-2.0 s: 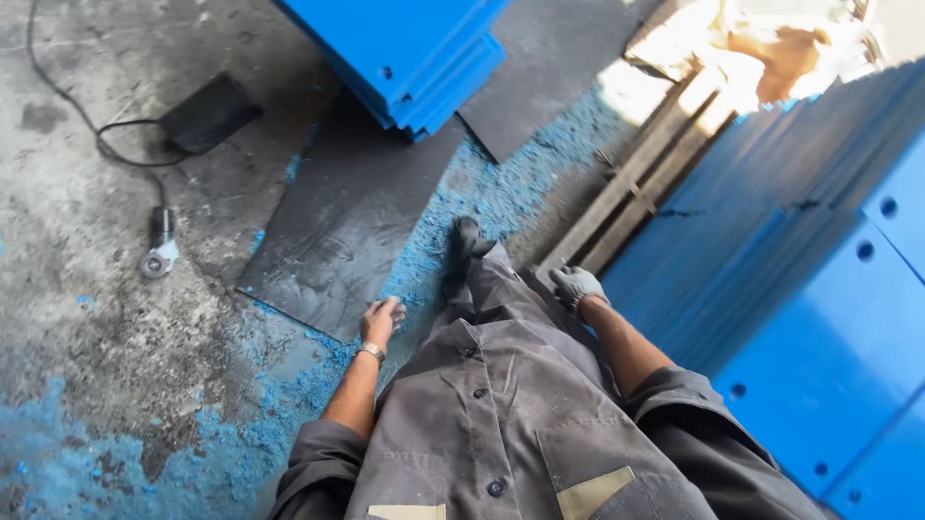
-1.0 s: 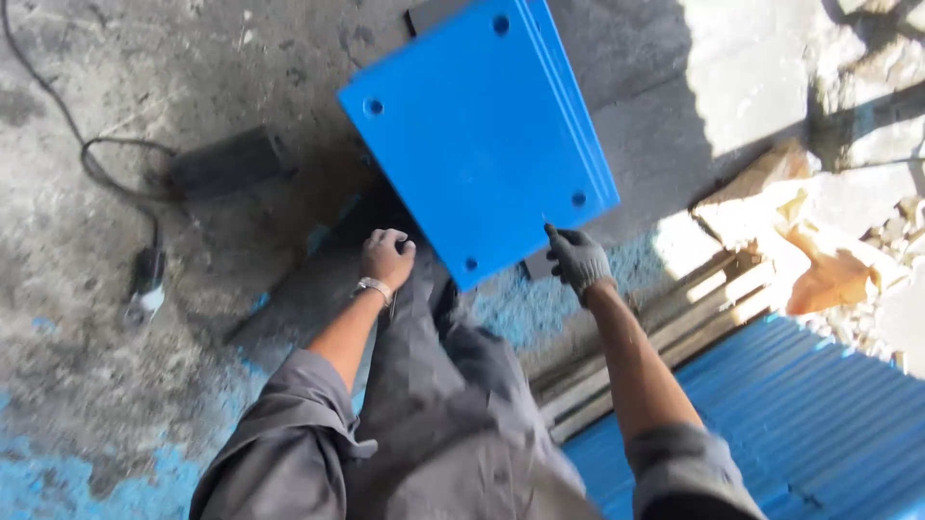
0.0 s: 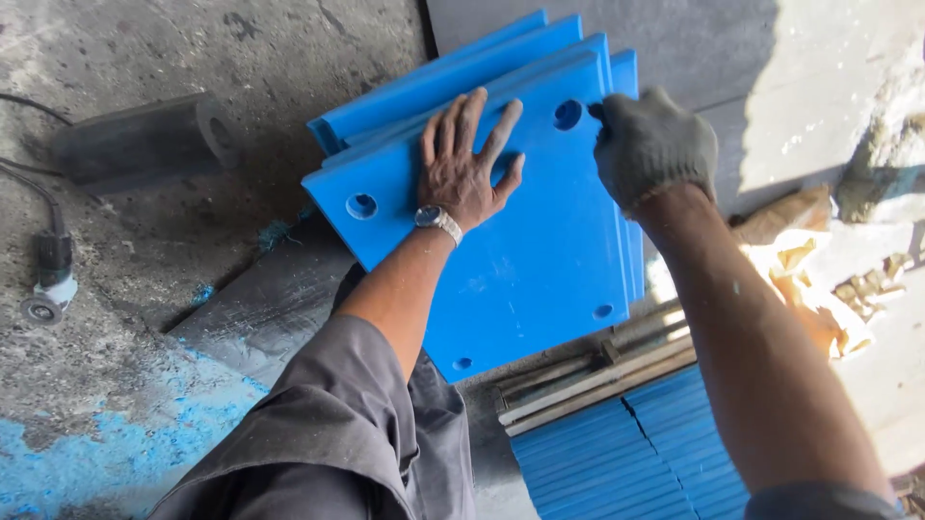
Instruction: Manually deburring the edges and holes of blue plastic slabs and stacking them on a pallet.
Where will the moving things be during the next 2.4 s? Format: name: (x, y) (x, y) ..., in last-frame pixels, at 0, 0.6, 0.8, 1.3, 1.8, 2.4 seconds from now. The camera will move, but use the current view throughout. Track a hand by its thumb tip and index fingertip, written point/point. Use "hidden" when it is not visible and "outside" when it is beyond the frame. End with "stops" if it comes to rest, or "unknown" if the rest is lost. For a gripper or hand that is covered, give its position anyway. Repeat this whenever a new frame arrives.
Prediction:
black-handled deburring tool: (598, 111) (606, 114) (609, 115) (557, 171) (566, 143) (597, 121)
right hand: (605, 125)/(610, 111) (648, 41)/(667, 18) (614, 125)/(617, 111) (567, 183)/(575, 168) (560, 155)/(573, 148) (622, 134)/(596, 116)

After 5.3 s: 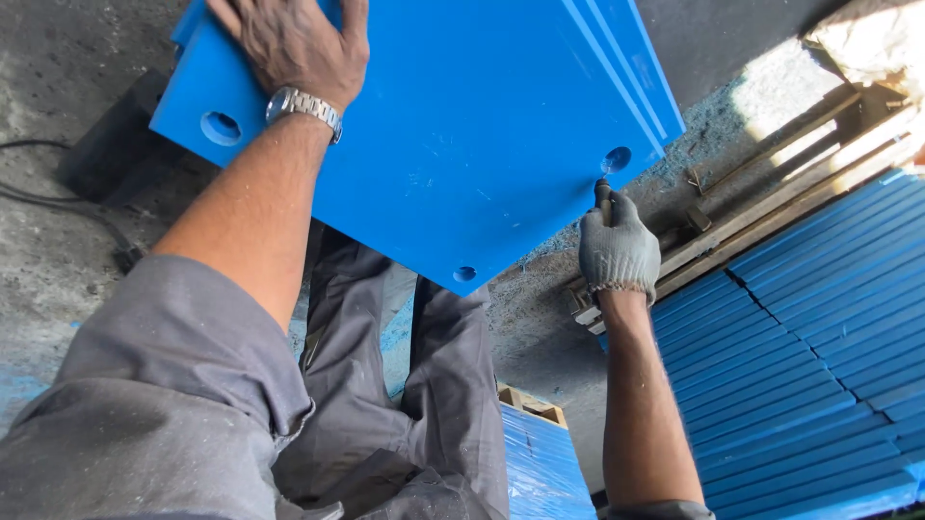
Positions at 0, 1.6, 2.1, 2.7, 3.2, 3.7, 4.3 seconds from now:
black-handled deburring tool: (603, 195) (480, 283) (465, 275) (360, 270) (191, 149) (196, 153) (187, 94)
right hand: (602, 210)/(612, 196) (479, 295)/(489, 284) (484, 281)/(465, 275) (368, 288)/(366, 272) (194, 173)/(202, 152) (189, 168)/(218, 181) (222, 111)/(176, 88)

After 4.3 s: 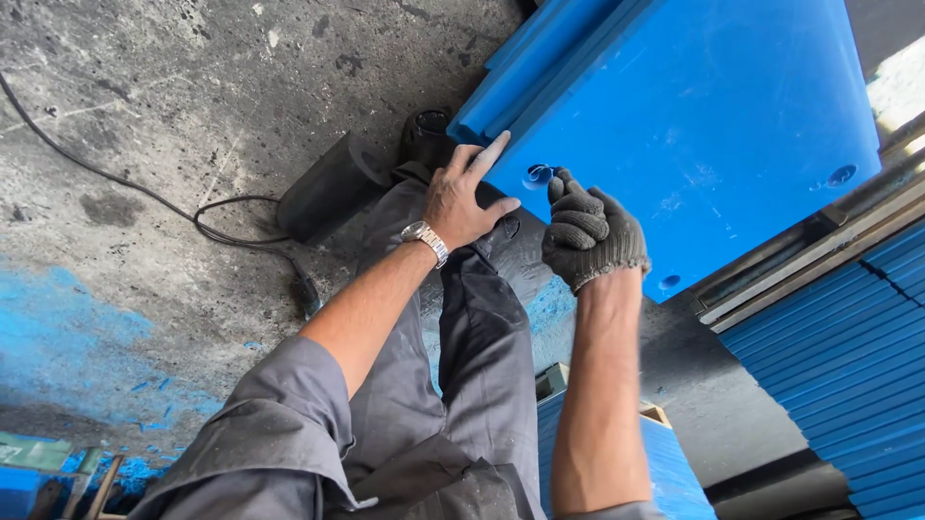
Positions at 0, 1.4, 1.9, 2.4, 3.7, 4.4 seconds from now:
blue plastic slab with four holes: (687, 137) (669, 330) (748, 383) outside outside outside
black-handled deburring tool: (562, 178) (670, 433) outside outside outside outside
right hand: (585, 187)/(559, 174) (675, 439)/(657, 434) outside/(719, 518) outside outside outside

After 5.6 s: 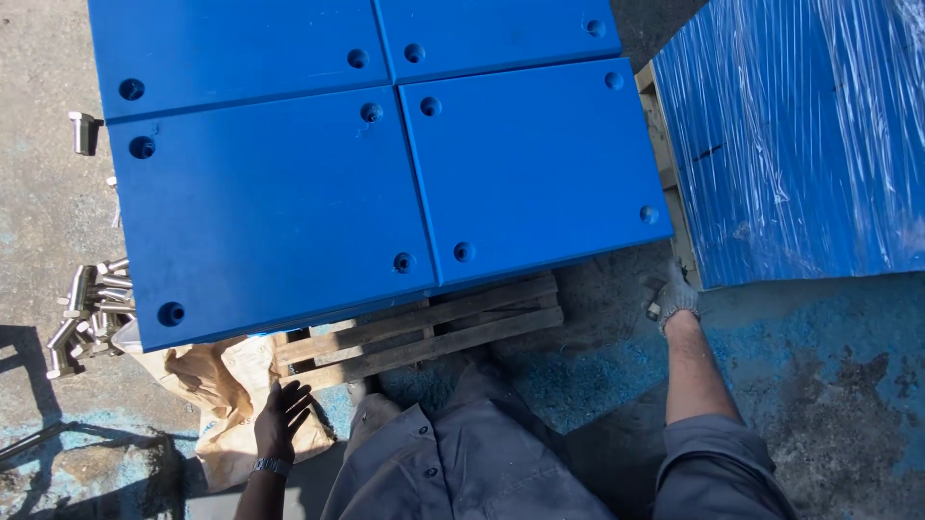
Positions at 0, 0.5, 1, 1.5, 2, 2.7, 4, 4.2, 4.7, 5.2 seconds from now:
black-handled deburring tool: (679, 272) (675, 215) (659, 229) (637, 276) (547, 458) outside outside outside outside outside
left hand: (273, 386)/(297, 384) (405, 462)/(417, 465) (474, 426)/(478, 422) outside outside outside outside outside outside outside
right hand: (669, 258)/(654, 264) (657, 210)/(660, 222) (644, 227)/(646, 232) (618, 280)/(622, 291) (560, 459)/(552, 450) outside outside outside outside outside

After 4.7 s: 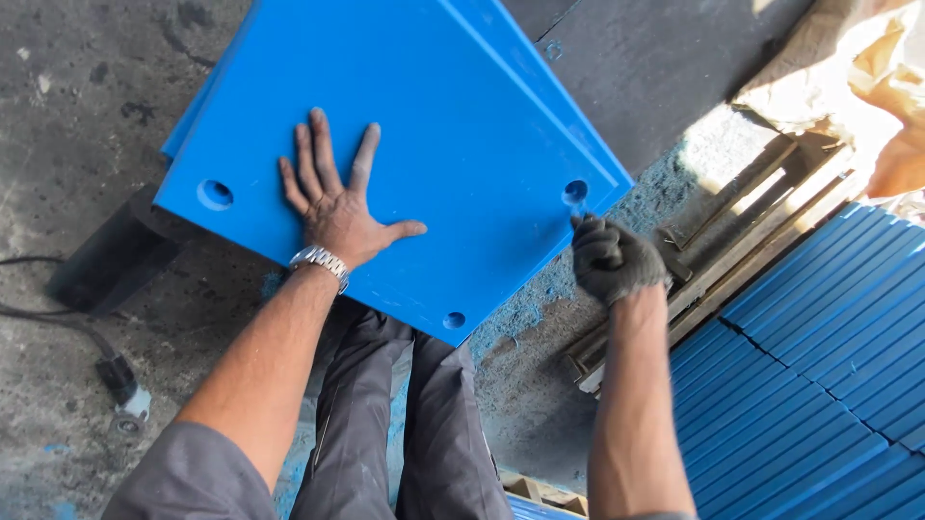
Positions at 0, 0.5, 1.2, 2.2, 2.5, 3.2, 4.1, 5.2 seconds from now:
black-handled deburring tool: (578, 222) (488, 94) outside (424, 111) (310, 150) (191, 198) (238, 227) (199, 198)
left hand: (426, 230)/(371, 126) (317, 72)/(256, 24) (324, 79)/(261, 27) (329, 79)/(265, 27) (316, 95)/(252, 48) (332, 254)/(271, 255) (339, 250)/(280, 248) (346, 244)/(284, 241)
right hand: (610, 217)/(596, 209) (487, 115)/(494, 97) outside (438, 101)/(407, 107) (306, 158)/(322, 153) (199, 208)/(195, 184) (254, 219)/(233, 226) (198, 180)/(186, 192)

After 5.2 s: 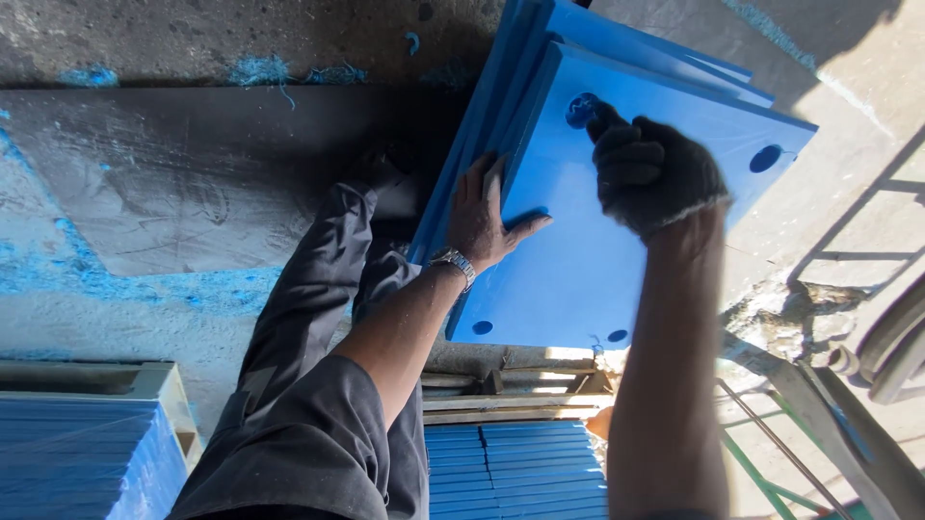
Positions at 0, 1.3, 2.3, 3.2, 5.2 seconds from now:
black-handled deburring tool: (603, 114) (540, 126) (507, 200) (486, 369) (519, 369)
left hand: (547, 226)/(500, 157) (544, 230)/(501, 159) (358, 252)/(353, 250) (300, 398)/(259, 388) unknown
right hand: (634, 117)/(609, 102) (548, 146)/(557, 120) (502, 223)/(511, 195) (490, 382)/(490, 373) (524, 382)/(514, 368)

